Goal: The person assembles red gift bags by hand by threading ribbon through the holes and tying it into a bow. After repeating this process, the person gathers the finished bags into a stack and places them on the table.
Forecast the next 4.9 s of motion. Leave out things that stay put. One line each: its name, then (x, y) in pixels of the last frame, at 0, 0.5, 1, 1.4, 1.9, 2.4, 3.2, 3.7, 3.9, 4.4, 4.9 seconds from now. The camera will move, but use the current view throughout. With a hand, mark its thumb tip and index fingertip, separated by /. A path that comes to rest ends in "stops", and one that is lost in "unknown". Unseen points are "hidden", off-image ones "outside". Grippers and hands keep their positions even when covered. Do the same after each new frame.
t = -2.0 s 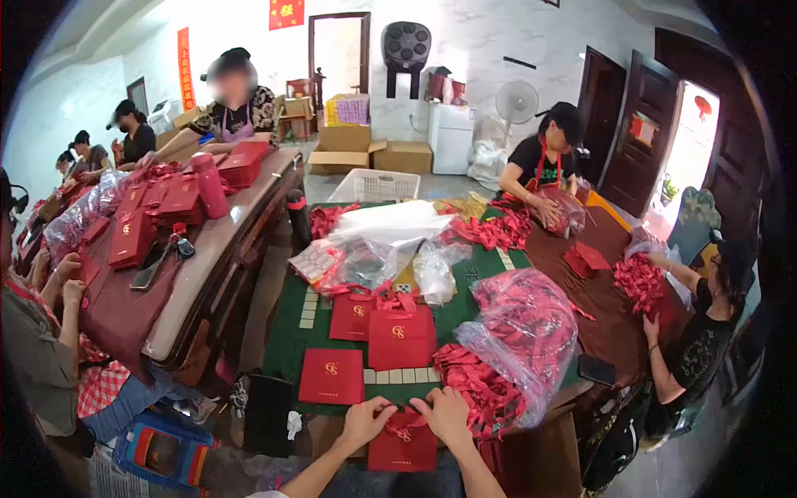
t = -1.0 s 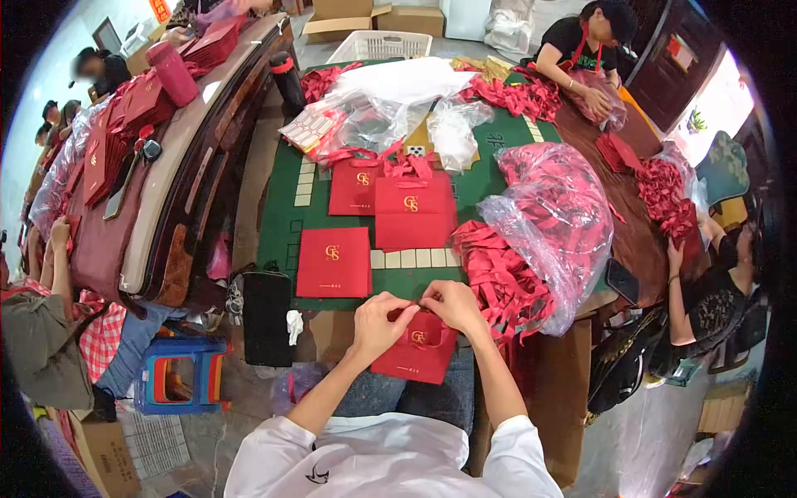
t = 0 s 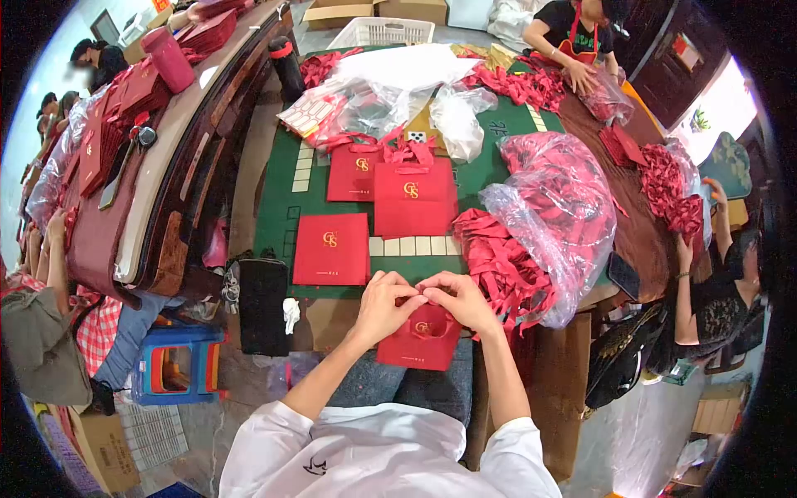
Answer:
red paper gift bag with gold logo: (418, 335) (433, 307) (408, 321) (398, 301) (409, 319) (410, 320) (408, 313) (416, 324) (417, 326) (419, 329) (415, 334)
red ribbon: (428, 331) (451, 291) (453, 265) (430, 248) (420, 253) (421, 254) (417, 252) (419, 252) (417, 253) (412, 259) (407, 264)
red ribbon: hidden hidden hidden hidden (482, 333) (463, 346) (434, 331) (448, 307) (447, 306) (445, 311) (431, 312)
left hand: (421, 300)/(415, 293) (408, 316)/(402, 283) (385, 342)/(381, 305) (398, 339)/(394, 305) (431, 368)/(439, 329) (438, 366)/(441, 340) (416, 333)/(416, 321) (417, 305)/(418, 283) (419, 306)/(422, 287) (421, 312)/(424, 300) (420, 311)/(419, 299)
right hand: (427, 290)/(423, 286) (470, 263)/(465, 265) (468, 242)/(466, 240) (413, 289)/(416, 272) (475, 350)/(485, 341) (451, 353)/(450, 351) (434, 336)/(442, 325) (442, 311)/(446, 309) (438, 308)/(443, 307) (433, 312)/(441, 314) (431, 316)/(435, 306)

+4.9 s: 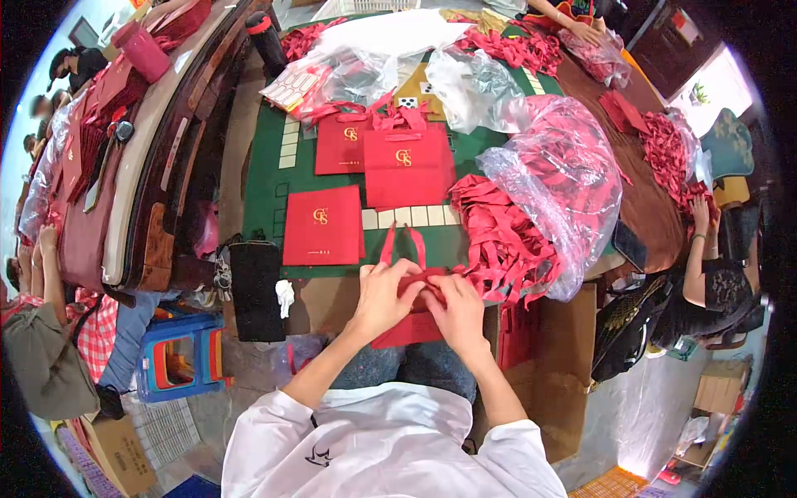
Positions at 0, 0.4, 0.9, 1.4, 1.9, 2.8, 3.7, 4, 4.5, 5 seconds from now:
red paper gift bag with gold logo: (415, 311) (418, 312) (418, 313) (417, 311) (415, 301) (398, 295) (405, 301) (406, 305) (407, 312) (408, 315)
red ribbon: (402, 237) (406, 247) (417, 250) (409, 250) (407, 233) (404, 233) (403, 236) (405, 235) (407, 242) (406, 244)
red ribbon: (431, 286) (435, 295) (449, 303) (435, 287) (445, 270) (432, 278) (430, 258) (431, 258) (434, 265) (434, 267)
left hand: (419, 286)/(417, 273) (423, 298)/(422, 288) (431, 300)/(428, 293) (422, 296)/(414, 287) (426, 278)/(423, 266) (428, 312)/(437, 308) (382, 298)/(367, 272) (390, 292)/(382, 267) (392, 294)/(392, 279) (391, 288)/(392, 279)
right hand: (431, 291)/(435, 280) (437, 281)/(438, 281) (432, 287)/(430, 286) (454, 279)/(455, 273) (451, 278)/(457, 286) (442, 338)/(441, 321) (414, 295)/(418, 289) (407, 292)/(413, 288) stops

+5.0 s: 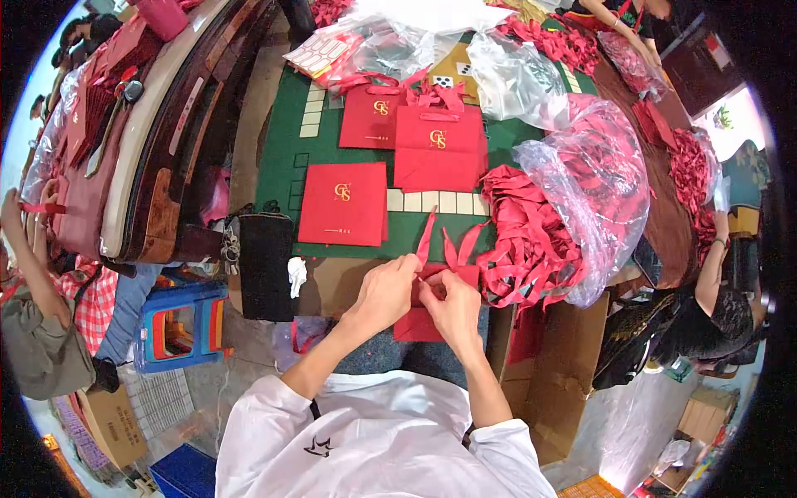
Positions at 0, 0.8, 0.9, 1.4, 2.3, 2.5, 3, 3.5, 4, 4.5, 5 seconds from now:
red paper gift bag with gold logo: (426, 306) (426, 305) (426, 306) (433, 303) (436, 313) (434, 314) (432, 314) (435, 313) (436, 306) (439, 316) (425, 265)
red ribbon: (432, 232) (427, 236) (428, 237) (431, 237) (438, 235) (435, 234) (438, 229) (440, 228) (444, 230) (451, 246) hidden
red ribbon: (460, 259) (454, 259) (455, 260) (462, 258) (444, 307) (441, 301) (437, 303) (440, 303) (452, 301) (478, 248) (439, 216)
left hand: (413, 277)/(414, 268) (412, 283)/(413, 276) (415, 284)/(415, 278) (416, 282)/(417, 275) (429, 287)/(429, 281) (427, 283)/(425, 277) (437, 267)/(423, 257) (432, 260)/(427, 256) (436, 260)/(434, 248) (426, 327)/(419, 279) (407, 274)/(393, 224)
right hand: (424, 286)/(432, 284) (421, 286)/(429, 287) (423, 287)/(428, 288) (425, 287)/(433, 283) (431, 271)/(430, 274) (438, 248)/(435, 253) (440, 257)/(450, 251) (457, 255)/(456, 248) (456, 258)/(452, 252) (490, 222)/(490, 220) (517, 246)/(518, 233)

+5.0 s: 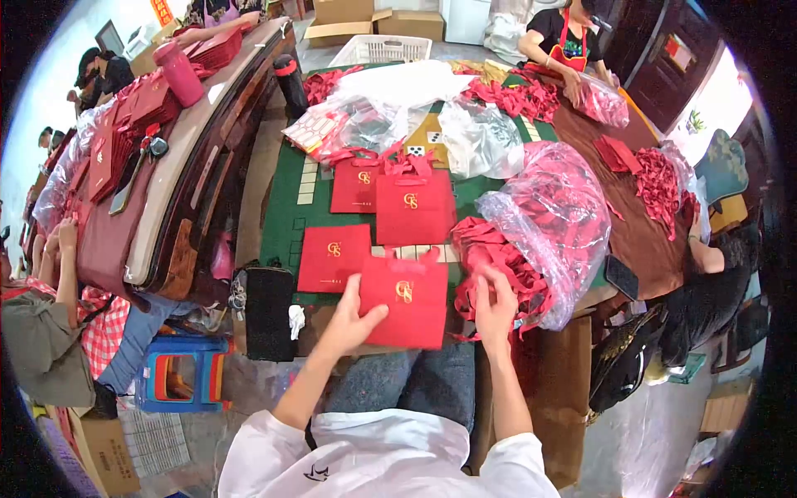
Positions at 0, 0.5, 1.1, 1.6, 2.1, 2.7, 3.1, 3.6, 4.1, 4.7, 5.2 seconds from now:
red paper gift bag with gold logo: (403, 303) (412, 206) (408, 219) stops
red paper gift bag with gold logo: (333, 258) (333, 258) (345, 258) (361, 293) (408, 338) (405, 335) (408, 338) (409, 342) (417, 339) (415, 340) (406, 340)
red ribbon: (411, 260) (412, 165) (409, 172) stops
red ribbon: hidden hidden hidden (481, 339) (435, 331) (427, 331) (439, 326) (439, 326) (438, 321) (440, 317) (449, 352)
left hand: (388, 309)/(375, 270) (398, 214)/(375, 188) (343, 236)/(339, 219) (368, 279)/(358, 257) (423, 323)/(419, 300) (421, 326)/(418, 322) (411, 319)/(411, 300) (411, 322)/(409, 305) (417, 323)/(422, 314) (413, 321)/(417, 313) (419, 335)/(432, 325)
right hand: (480, 279)/(480, 268) (466, 341)/(463, 335) (485, 363)/(484, 353) (474, 347)/(474, 340) (439, 340)/(444, 334) (425, 335)/(432, 327) (430, 318)/(435, 317) (430, 320)/(436, 318) (431, 323)/(436, 324) (444, 314)/(445, 309) (440, 327)/(437, 322)

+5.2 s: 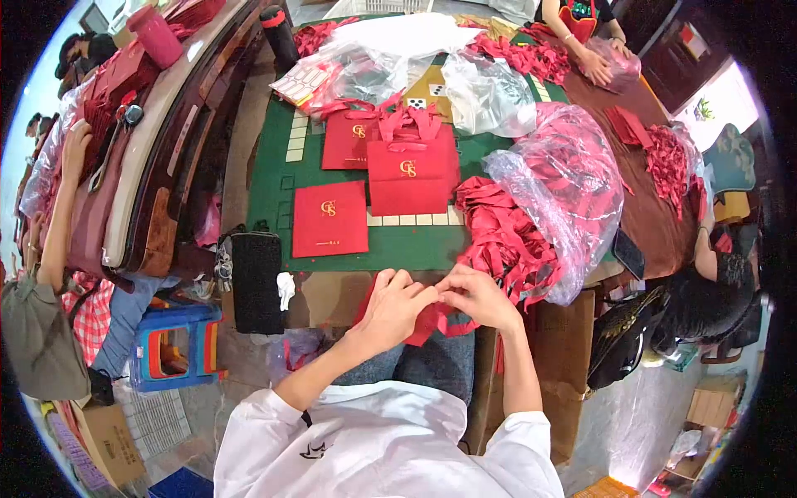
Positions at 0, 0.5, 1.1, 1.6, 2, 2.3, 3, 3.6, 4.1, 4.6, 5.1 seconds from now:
red paper gift bag with gold logo: (405, 312) (410, 321) (410, 309) (412, 296) (407, 295) (407, 295) (407, 295) (413, 301) (414, 305) (417, 310) (424, 309)
red ribbon: (451, 326) (452, 334) (431, 303) (442, 301) (444, 291) (446, 315) (438, 290) (439, 273) (439, 276) (435, 278) (432, 278)
left hand: (418, 306)/(433, 297) (426, 307)/(431, 298) (423, 291)/(415, 284) (424, 266)/(418, 259) (446, 336)/(445, 304) (421, 335)/(426, 335) (411, 312)/(399, 307) (391, 306)/(379, 292) (396, 287)/(397, 266) (397, 286)/(397, 278) (399, 290)/(399, 285)
right hand: (442, 298)/(439, 292) (436, 295)/(431, 297) (456, 285)/(454, 281) (444, 335)/(456, 335) (448, 291)/(446, 295) (467, 283)/(465, 290) (407, 323)/(410, 306) (423, 295)/(427, 291) (421, 294)/(427, 290) (416, 294)/(423, 293) (415, 297)/(420, 296)

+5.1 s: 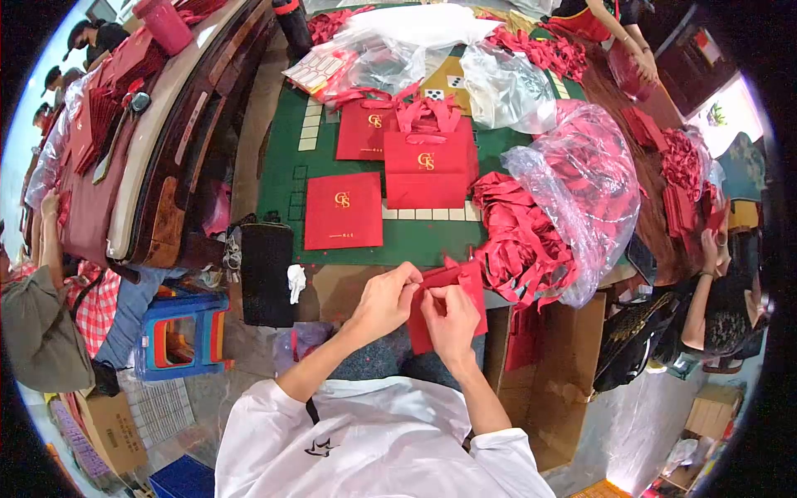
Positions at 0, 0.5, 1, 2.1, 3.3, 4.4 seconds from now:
red paper gift bag with gold logo: (440, 308) (430, 310) (441, 318) (427, 323) (436, 320) (430, 325)
red ribbon: (448, 275) (446, 276) (456, 328) (429, 323) (441, 328) (465, 263)
left hand: (414, 287)/(415, 282) (426, 293)/(416, 279) (434, 310)/(431, 305) (435, 279)/(430, 259) (450, 295)/(444, 286) (410, 338)/(401, 308)
right hand: (430, 295)/(435, 294) (438, 299)/(440, 287) (437, 293)/(440, 288) (440, 264)/(441, 265) (457, 283)/(453, 278) (493, 237)/(494, 228)

